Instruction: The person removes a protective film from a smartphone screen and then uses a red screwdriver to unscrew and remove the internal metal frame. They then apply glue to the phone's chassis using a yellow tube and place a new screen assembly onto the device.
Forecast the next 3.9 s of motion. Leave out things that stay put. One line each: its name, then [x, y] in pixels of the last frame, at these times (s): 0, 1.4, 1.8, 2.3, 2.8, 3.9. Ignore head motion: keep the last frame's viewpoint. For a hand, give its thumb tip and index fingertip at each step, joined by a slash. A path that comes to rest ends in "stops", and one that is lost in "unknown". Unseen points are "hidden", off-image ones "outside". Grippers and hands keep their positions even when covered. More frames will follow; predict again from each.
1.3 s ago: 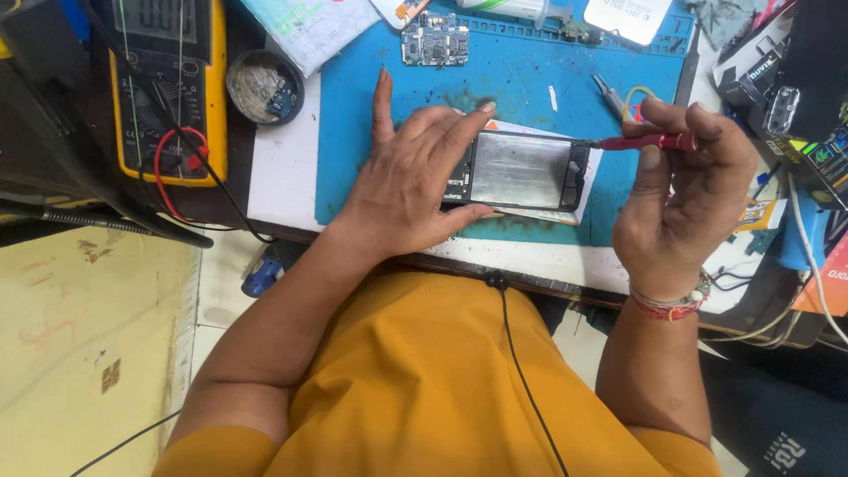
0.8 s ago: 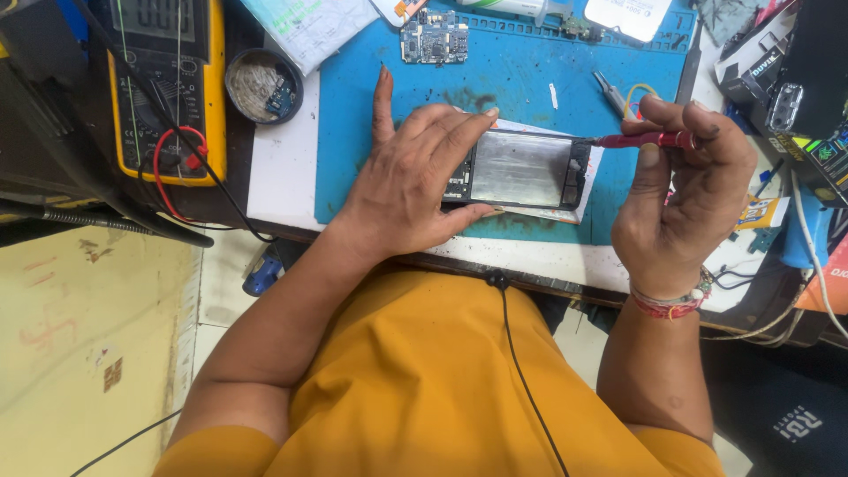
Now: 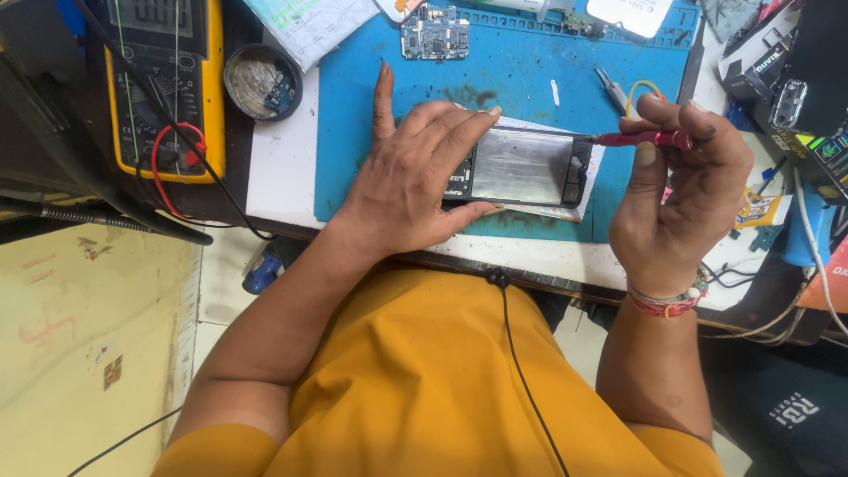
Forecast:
red screwdriver: [636, 138] [607, 138] [603, 138] [634, 81] [623, 67] [617, 168]
left hand: [493, 215]/[492, 109] [494, 211]/[492, 143] [492, 212]/[491, 142] [496, 215]/[495, 142] [489, 174]/[482, 130] [528, 168]/[524, 160]
right hand: [647, 141]/[685, 120] [631, 129]/[675, 148] [621, 129]/[670, 151] [621, 77]/[647, 67] [629, 62]/[681, 36] [602, 175]/[651, 141]

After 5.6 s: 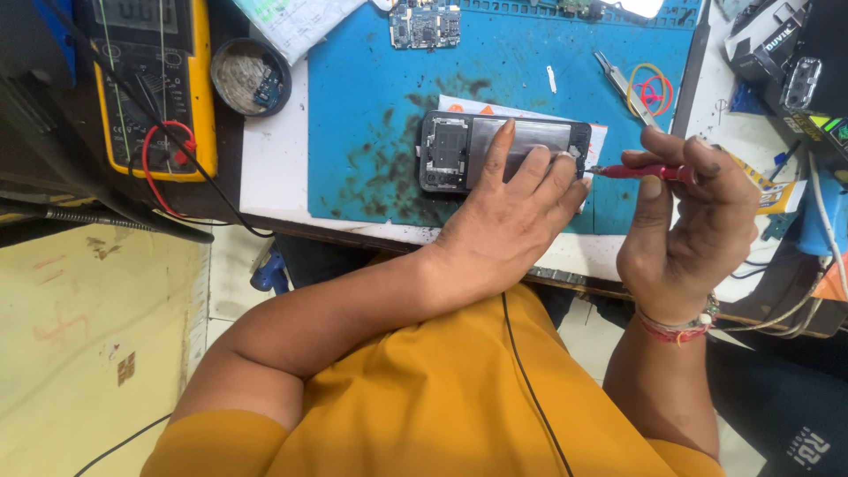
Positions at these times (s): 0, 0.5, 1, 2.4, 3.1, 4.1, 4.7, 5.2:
red screwdriver: [645, 172] [627, 176] [615, 176] [624, 175] [559, 47] [532, 108] [538, 98] [525, 105]
left hand: [552, 221]/[581, 174] [556, 225]/[582, 173] [551, 224]/[578, 170] [551, 227]/[582, 175] [537, 230]/[575, 191] [445, 121]/[439, 111] [445, 128]/[438, 119] [419, 115]/[415, 104]
right hand: [649, 175]/[692, 155] [630, 172]/[663, 163] [634, 175]/[691, 202] [618, 193]/[646, 187] [550, 50]/[595, 4] [540, 112]/[577, 72] [548, 101]/[589, 63] [529, 108]/[573, 62]

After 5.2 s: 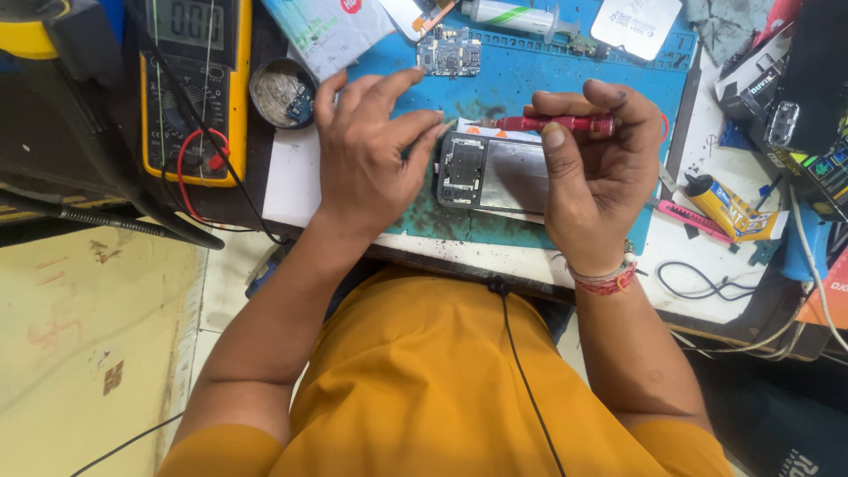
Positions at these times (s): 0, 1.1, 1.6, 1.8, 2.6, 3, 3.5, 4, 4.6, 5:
red screwdriver: [546, 125] [548, 148] [514, 195] [512, 195] [495, 207] hidden hidden hidden [683, 3] [648, 1]
opened black smartphone: [517, 175] [517, 175] [517, 175] [517, 175] [517, 175] [517, 175] [517, 175] [517, 175] [524, 171] [537, 174]
left hand: [439, 129]/[437, 118] [482, 159]/[479, 145] [493, 219]/[470, 100] [492, 219]/[467, 99] [493, 218]/[469, 99] [489, 221]/[466, 103] [490, 220]/[467, 104] [490, 216]/[469, 102] [494, 217]/[485, 98] [512, 195]/[499, 108]
right hand: [549, 127]/[593, 89] [548, 154]/[592, 104] [517, 200]/[530, 175] [514, 198]/[525, 172] [503, 206]/[552, 220] [483, 225]/[516, 206] [486, 222]/[521, 208] [500, 217]/[549, 224] outside/[655, 10] outside

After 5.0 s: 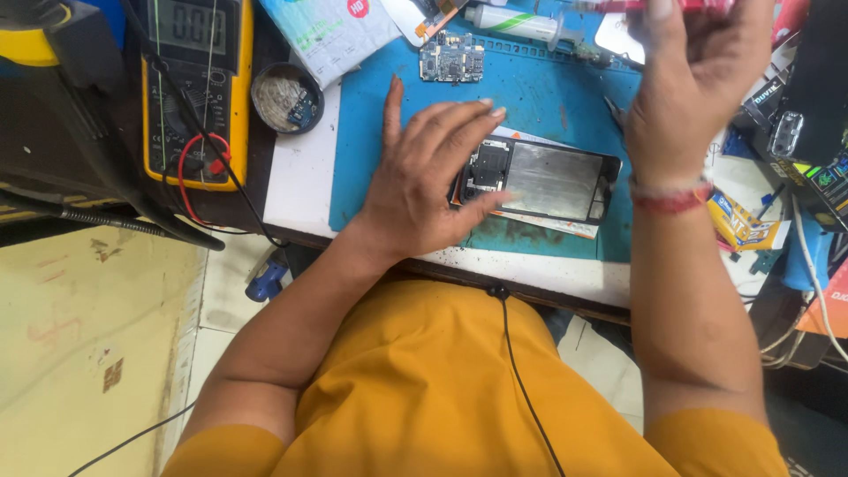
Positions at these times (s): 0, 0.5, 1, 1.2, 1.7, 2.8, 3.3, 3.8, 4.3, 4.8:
red screwdriver: [649, 5] [657, 5] [664, 4] [666, 4] hidden hidden [594, 41] [560, 97] [533, 120] [530, 121]
phone motherboard: [452, 60] [452, 60] [452, 60] [452, 60] [424, 69] hidden hidden [370, 73] stops
syringe with green and white label: [522, 25] [522, 25] [522, 25] [522, 25] [518, 21] [539, 26] [530, 35] stops
light blue and white flat box: [333, 32] [333, 32] [333, 32] [333, 32] [333, 32] [376, 27] [360, 35] stops
left hand: [514, 199]/[500, 113] [500, 168]/[495, 126] [494, 162]/[489, 126] [490, 162]/[486, 129] [444, 115]/[431, 67] [459, 108]/[454, 30] [496, 119]/[474, 78] [478, 114]/[474, 104] [464, 124]/[467, 113] [477, 136]/[470, 126]
right hand: [657, 1]/outside outside outside outside [534, 34]/[560, 14] outside [625, 36]/[662, 18] [590, 92]/[625, 61] [533, 114]/[574, 79] [546, 123]/[573, 91]

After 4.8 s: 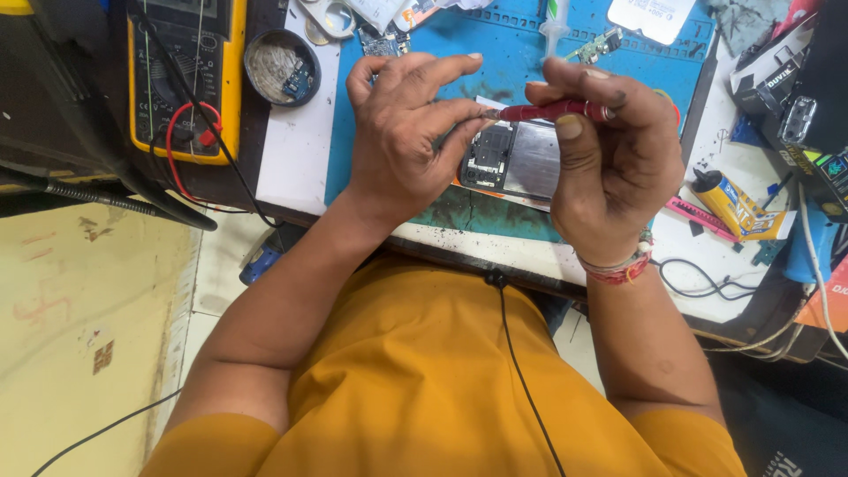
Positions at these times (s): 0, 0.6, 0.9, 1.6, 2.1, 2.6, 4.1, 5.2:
red screwdriver: [546, 113] [525, 122] [519, 122] hidden hidden hidden [576, 71] [536, 109]
opened black smartphone: [539, 159] [528, 160] [525, 159] [512, 162] [501, 160] [499, 164] [533, 165] [533, 165]
left hand: [486, 126]/[479, 115] [504, 221]/[471, 62] [501, 216]/[469, 62] [504, 214]/[472, 64] [501, 213]/[470, 70] [499, 214]/[476, 74] [478, 136]/[456, 83] [447, 152]/[454, 108]
right hand: [563, 115]/[595, 82] [528, 119]/[538, 77] [523, 121]/[532, 79] [487, 126]/[505, 108] [488, 128]/[545, 131] [491, 131]/[539, 133] [586, 69]/[623, 40] [532, 112]/[572, 77]

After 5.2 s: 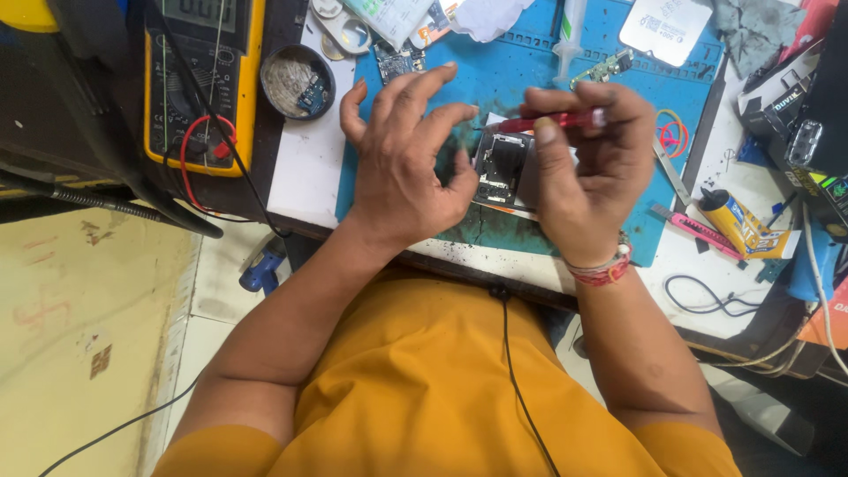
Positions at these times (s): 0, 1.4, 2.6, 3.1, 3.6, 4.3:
red screwdriver: [549, 122] [537, 149] [532, 162] [527, 165] [526, 167] [578, 159]
left hand: [458, 161]/[467, 118] [477, 154]/[475, 148] [522, 220]/[505, 87] [524, 222]/[504, 86] [522, 223]/[505, 88] [508, 180]/[495, 163]
right hand: [545, 124]/[585, 92] [523, 152]/[563, 113] [533, 162]/[548, 136] [529, 164]/[545, 141] [529, 166]/[541, 142] [584, 166]/[640, 134]

